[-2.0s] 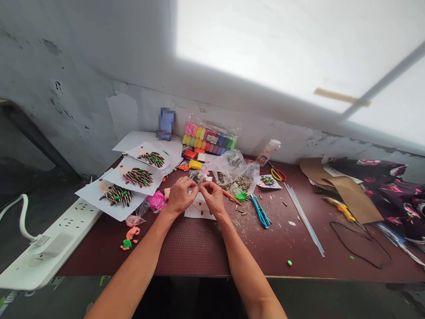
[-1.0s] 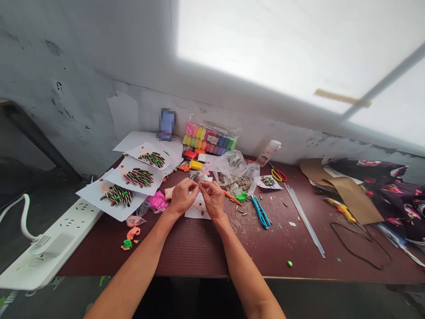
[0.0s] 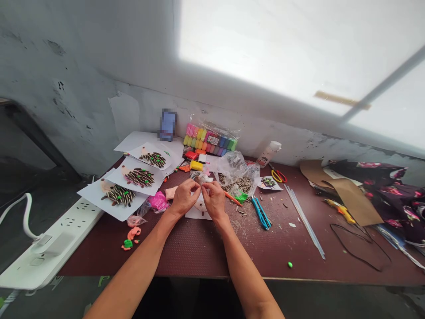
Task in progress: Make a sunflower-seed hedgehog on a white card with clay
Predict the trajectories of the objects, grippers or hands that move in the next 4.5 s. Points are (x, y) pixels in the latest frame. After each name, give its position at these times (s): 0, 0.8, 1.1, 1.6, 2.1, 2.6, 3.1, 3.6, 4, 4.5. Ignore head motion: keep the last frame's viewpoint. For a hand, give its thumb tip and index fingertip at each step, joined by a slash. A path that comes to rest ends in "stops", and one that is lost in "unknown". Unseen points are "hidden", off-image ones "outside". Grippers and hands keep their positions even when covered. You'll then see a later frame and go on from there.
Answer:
small clear bag of dark clay: (200, 181) (200, 183) (201, 183) (196, 180) (190, 179) (189, 180) (187, 178) stops
left hand: (199, 187)/(200, 191) (193, 181)/(196, 178) (195, 180)/(194, 182) (192, 176)/(189, 181) (188, 174)/(188, 172) (195, 175)/(193, 184) (195, 175)/(203, 189) stops
right hand: (203, 187)/(199, 186) (206, 183)/(207, 185) (208, 181)/(210, 177) (199, 171)/(199, 171) (193, 173)/(191, 164) (203, 183)/(201, 181) (196, 186)/(199, 182) (200, 184)/(203, 178) stops

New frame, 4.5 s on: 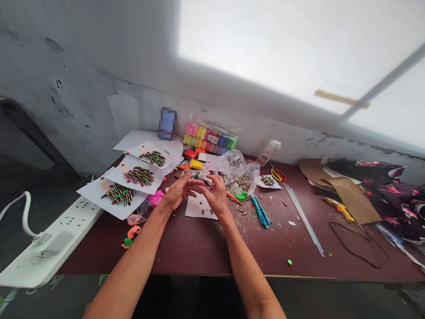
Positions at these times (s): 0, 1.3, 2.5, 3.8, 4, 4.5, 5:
left hand: (193, 173)/(203, 186) (193, 185)/(197, 183) (187, 189)/(198, 187) (187, 189)/(197, 188) (187, 190)/(197, 188) (187, 190)/(196, 189) (183, 183)/(192, 179)
right hand: (200, 184)/(204, 176) (196, 196)/(194, 197) (192, 199)/(190, 200) (198, 199)/(190, 198) (196, 201)/(188, 201) (213, 194)/(203, 191) (214, 190)/(209, 188)

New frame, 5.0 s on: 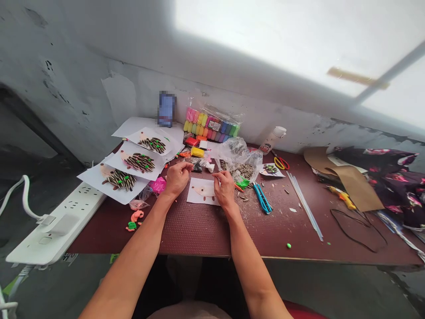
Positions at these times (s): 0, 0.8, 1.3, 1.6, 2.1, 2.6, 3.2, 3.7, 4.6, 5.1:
left hand: (185, 170)/(194, 167) (189, 174)/(196, 170) (190, 172)/(197, 169) (192, 174)/(199, 173) (194, 175)/(198, 176) (193, 175)/(198, 177) (193, 175)/(198, 177) (193, 175)/(198, 177) stops
right hand: (216, 177)/(211, 175) (218, 173)/(214, 173) (206, 169)/(207, 168) (205, 167)/(201, 164) (236, 174)/(236, 176) (228, 171)/(228, 168) (230, 171)/(226, 164) (221, 172)/(215, 166) (220, 174)/(219, 174) (219, 171)/(217, 172)

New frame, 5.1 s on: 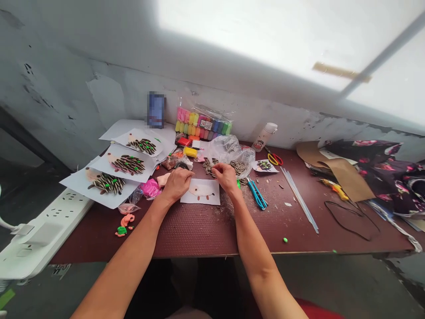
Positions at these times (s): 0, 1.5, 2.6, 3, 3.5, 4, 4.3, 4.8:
striped sunflower seed: (212, 168) (198, 183) stops
striped sunflower seed: hidden hidden hidden hidden (208, 167) (201, 185) stops
right hand: (212, 170)/(210, 170) (201, 183)/(199, 185) (216, 174)/(213, 176) (209, 172)/(206, 173) (209, 168)/(206, 169) (205, 184)/(203, 186) stops

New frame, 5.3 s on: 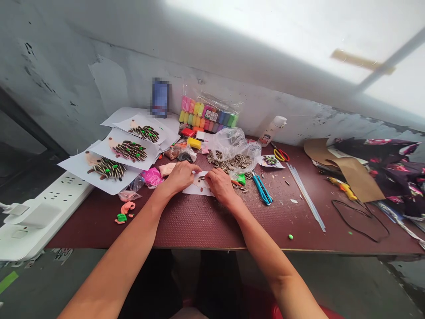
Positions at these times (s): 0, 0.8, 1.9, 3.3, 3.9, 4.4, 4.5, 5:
striped sunflower seed: hidden (217, 165) (207, 173) (206, 175) stops
right hand: (206, 176)/(205, 181) (217, 166)/(215, 167) (210, 174)/(207, 174) (208, 175)/(204, 177) (221, 166)/(217, 167) (216, 165)/(214, 164) (216, 164)/(214, 165) (214, 169)/(210, 171)

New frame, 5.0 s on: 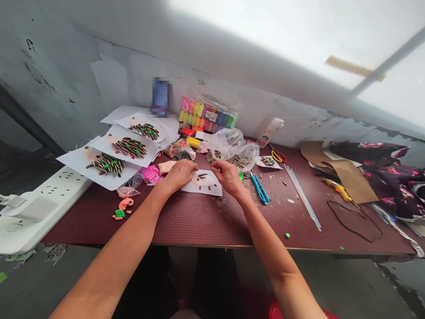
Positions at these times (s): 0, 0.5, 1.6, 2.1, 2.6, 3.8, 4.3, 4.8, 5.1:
striped sunflower seed: (211, 167) (206, 178) (204, 178) (205, 177) (205, 177) (205, 177) hidden hidden hidden
striped sunflower seed: hidden hidden hidden hidden (218, 165) (207, 181) stops
right hand: (213, 168)/(209, 170) (208, 178)/(205, 180) (206, 177)/(205, 180) (211, 175)/(209, 177) (221, 165)/(218, 167) (209, 180)/(206, 183) stops

